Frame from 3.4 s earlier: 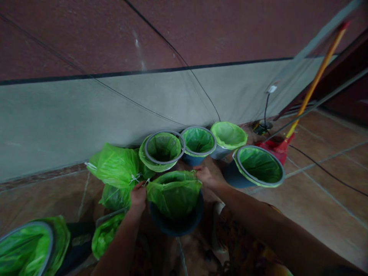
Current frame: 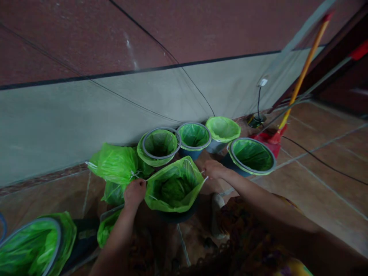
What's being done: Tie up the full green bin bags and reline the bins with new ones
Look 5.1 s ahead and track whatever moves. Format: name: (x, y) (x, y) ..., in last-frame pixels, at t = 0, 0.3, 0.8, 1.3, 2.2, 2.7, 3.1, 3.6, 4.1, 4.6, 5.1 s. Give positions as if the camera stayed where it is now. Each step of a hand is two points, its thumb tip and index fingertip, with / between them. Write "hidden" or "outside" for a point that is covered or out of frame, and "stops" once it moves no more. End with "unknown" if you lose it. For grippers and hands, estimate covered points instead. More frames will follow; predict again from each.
filled green drawstring bag: (174, 188) (173, 190) (171, 198) (172, 199) (180, 197) (175, 198) (177, 198) (176, 195) (174, 192) (175, 194) (176, 197)
left hand: (143, 182)/(146, 185) (149, 168)/(151, 166) (166, 168)/(167, 168) (166, 164)/(173, 166) (183, 180)/(186, 185) (175, 180)/(177, 181) (173, 181)/(180, 179) (170, 175)/(174, 173) (163, 176)/(164, 181) (178, 180)/(176, 178) (175, 175)/(173, 176)
right hand: (205, 174)/(207, 177) (191, 151)/(187, 154) (166, 168)/(165, 174) (163, 174)/(167, 180) (173, 161)/(171, 159) (181, 187)/(184, 191) (174, 181)/(174, 181) (175, 174)/(173, 176) (187, 171)/(187, 175) (171, 175)/(180, 179) (174, 177)/(172, 180)

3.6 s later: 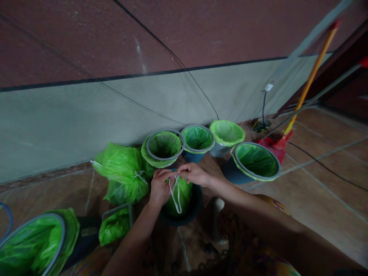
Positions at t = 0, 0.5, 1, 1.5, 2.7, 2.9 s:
left hand: (174, 176)/(178, 175) (167, 177)/(168, 182) (181, 182)/(180, 179) (179, 176)/(177, 177) (176, 178)/(176, 177) (172, 180)/(174, 182)
right hand: (178, 175)/(176, 178) (191, 174)/(190, 177) (175, 177)/(184, 181) (177, 179)/(176, 182) (179, 179)/(177, 182) (182, 176)/(181, 179)

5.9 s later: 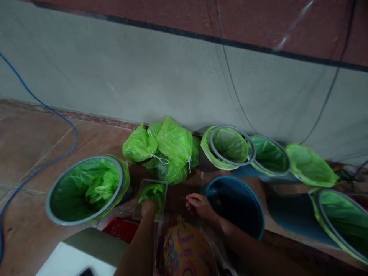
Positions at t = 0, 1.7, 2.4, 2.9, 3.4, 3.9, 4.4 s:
empty green bin bag: hidden (311, 207) (292, 209) outside hidden hidden hidden
right hand: (186, 198)/(186, 200) (337, 188)/(327, 178) (319, 189)/(311, 187) outside unknown

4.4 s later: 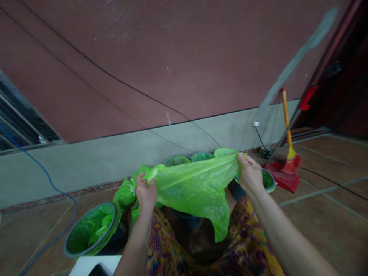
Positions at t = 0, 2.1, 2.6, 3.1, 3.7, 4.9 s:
empty green bin bag: (195, 189) (217, 206) (212, 207) (215, 206) (214, 209) (195, 220)
left hand: (154, 178)/(145, 172) (164, 196)/(163, 193) (146, 190)/(149, 188) (150, 190)/(161, 188) (149, 195)/(160, 191) (181, 180)/(178, 163)
right hand: (237, 154)/(235, 156) (258, 159)/(258, 165) (261, 162)/(257, 165) unknown

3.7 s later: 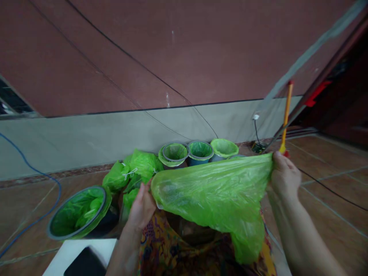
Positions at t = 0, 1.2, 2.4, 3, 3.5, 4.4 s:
empty green bin bag: (217, 199) (198, 211) (196, 183) (180, 180) (180, 171) (197, 173)
left hand: (145, 183)/(157, 178) (186, 168)/(180, 149) (171, 158)/(169, 161) (156, 150)/(154, 151) (135, 148)/(133, 148) (153, 174)/(155, 174)
right hand: (275, 153)/(273, 156) (190, 178)/(185, 163) (206, 132)/(207, 130) (213, 207)/(209, 187) (236, 169)/(233, 172) (233, 180)/(231, 186)

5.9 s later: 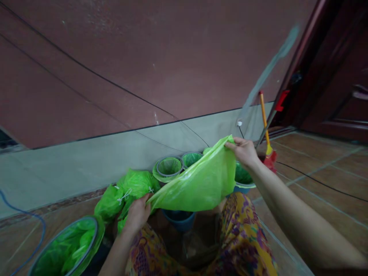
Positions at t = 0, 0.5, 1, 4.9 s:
empty green bin bag: (198, 183) (191, 191) (187, 186) (154, 188)
left hand: (149, 202)/(156, 196) (143, 201)/(146, 192) (136, 191)/(133, 187) (125, 182)/(126, 176)
right hand: (223, 144)/(224, 144) (229, 147)/(229, 146) (217, 141)/(221, 141) (195, 191)/(191, 190)

